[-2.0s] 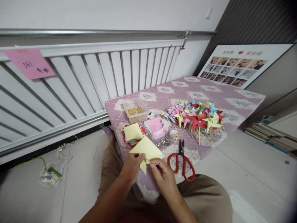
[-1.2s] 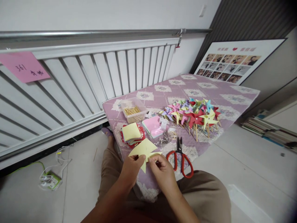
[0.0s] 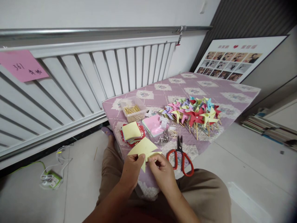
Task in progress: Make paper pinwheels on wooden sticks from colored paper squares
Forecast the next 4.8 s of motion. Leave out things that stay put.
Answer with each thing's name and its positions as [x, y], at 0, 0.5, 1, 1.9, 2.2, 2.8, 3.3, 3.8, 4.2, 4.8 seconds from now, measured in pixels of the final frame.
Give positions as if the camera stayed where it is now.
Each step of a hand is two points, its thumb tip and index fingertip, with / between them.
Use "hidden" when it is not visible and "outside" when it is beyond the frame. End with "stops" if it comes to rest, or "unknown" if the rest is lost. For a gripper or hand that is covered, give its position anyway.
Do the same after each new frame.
yellow paper pinwheel square: [144, 152] [145, 152] [145, 154] [151, 161] [156, 155] [156, 154] [155, 154] [149, 151] [145, 149] [146, 150]
left hand: [146, 154]/[146, 161] [146, 154]/[146, 162] [143, 154]/[143, 162] [147, 163]/[147, 164] [142, 154]/[141, 154] [153, 155]/[152, 156] [154, 154]/[153, 154] [149, 150]/[148, 148] [145, 149]/[146, 145] [145, 152]/[147, 153]
right hand: [150, 157]/[150, 165] [150, 157]/[150, 164] [157, 155]/[159, 152] [149, 161]/[147, 157] [155, 154]/[153, 152] [155, 153]/[153, 149] [154, 154]/[154, 149] [156, 155]/[156, 154] [152, 166]/[149, 157] [150, 158]/[148, 162]

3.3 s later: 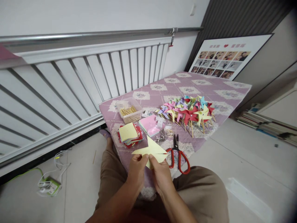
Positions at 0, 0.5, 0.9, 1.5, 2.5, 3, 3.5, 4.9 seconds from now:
yellow paper pinwheel square: [150, 153] [144, 150] [140, 149] [141, 150] [143, 152] [139, 152] [141, 155] [144, 157]
left hand: [149, 154]/[149, 153] [144, 149]/[144, 148] [140, 149]/[141, 145] [140, 152]/[142, 152] [143, 154]/[143, 154] [139, 152]/[139, 154] unknown
right hand: [150, 153]/[149, 148] [151, 154]/[151, 153] [148, 165]/[145, 157] [145, 157]/[144, 162] [146, 157]/[147, 164] [154, 155]/[154, 152] [156, 163]/[150, 160] [147, 156]/[151, 163]

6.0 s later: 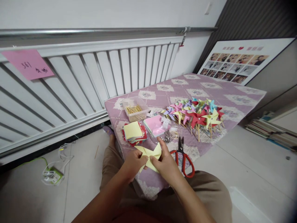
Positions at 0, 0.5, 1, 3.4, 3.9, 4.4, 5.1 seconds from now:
yellow paper pinwheel square: [149, 157] [149, 157] [140, 150] [148, 147] stops
left hand: [149, 157]/[150, 159] [148, 159]/[150, 160] [141, 150]/[142, 152] [147, 147]/[147, 148] stops
right hand: [151, 155]/[157, 137] [150, 157]/[153, 138] [159, 147]/[160, 143] [158, 127]/[158, 126] unknown

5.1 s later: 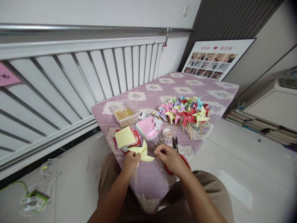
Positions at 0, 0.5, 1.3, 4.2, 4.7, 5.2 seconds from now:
yellow paper pinwheel square: [142, 153] [142, 154] [142, 154] [153, 161] stops
small metal pin: [155, 151] [155, 159] [153, 160] [154, 166] [155, 166] hidden
left hand: [141, 154]/[141, 155] [141, 153]/[141, 156] [141, 154]/[142, 158] [151, 164]/[152, 169] [151, 165]/[154, 169] [151, 165]/[154, 163]
right hand: [155, 151]/[158, 154] [154, 158]/[158, 163] [153, 160]/[154, 163] [158, 165]/[156, 169] [156, 165]/[157, 168] [156, 164]/[161, 150]

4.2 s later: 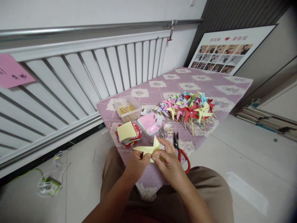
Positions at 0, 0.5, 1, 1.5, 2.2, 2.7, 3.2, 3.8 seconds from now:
yellow paper pinwheel square: [151, 152] [151, 151] [152, 151] [154, 157] [156, 160] [155, 160] [154, 159] [155, 148]
left hand: [149, 154]/[150, 159] [149, 155]/[151, 159] [149, 155]/[152, 154] [149, 158]/[150, 159] [149, 160]/[151, 161] [148, 161]/[151, 160] [148, 161]/[152, 157] [151, 150]/[153, 151]
right hand: [155, 155]/[153, 159] [152, 155]/[153, 157] [153, 154]/[158, 142] [152, 158]/[150, 155] [156, 160]/[151, 159] [154, 162]/[151, 160] [154, 160]/[149, 157] [153, 146]/[150, 145]

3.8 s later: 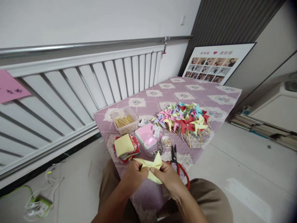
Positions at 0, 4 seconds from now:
yellow paper pinwheel square: [152, 168] [144, 162]
left hand: [148, 169]/[150, 170] [141, 163]/[142, 164]
right hand: [150, 167]/[147, 164] [135, 130]/[137, 136]

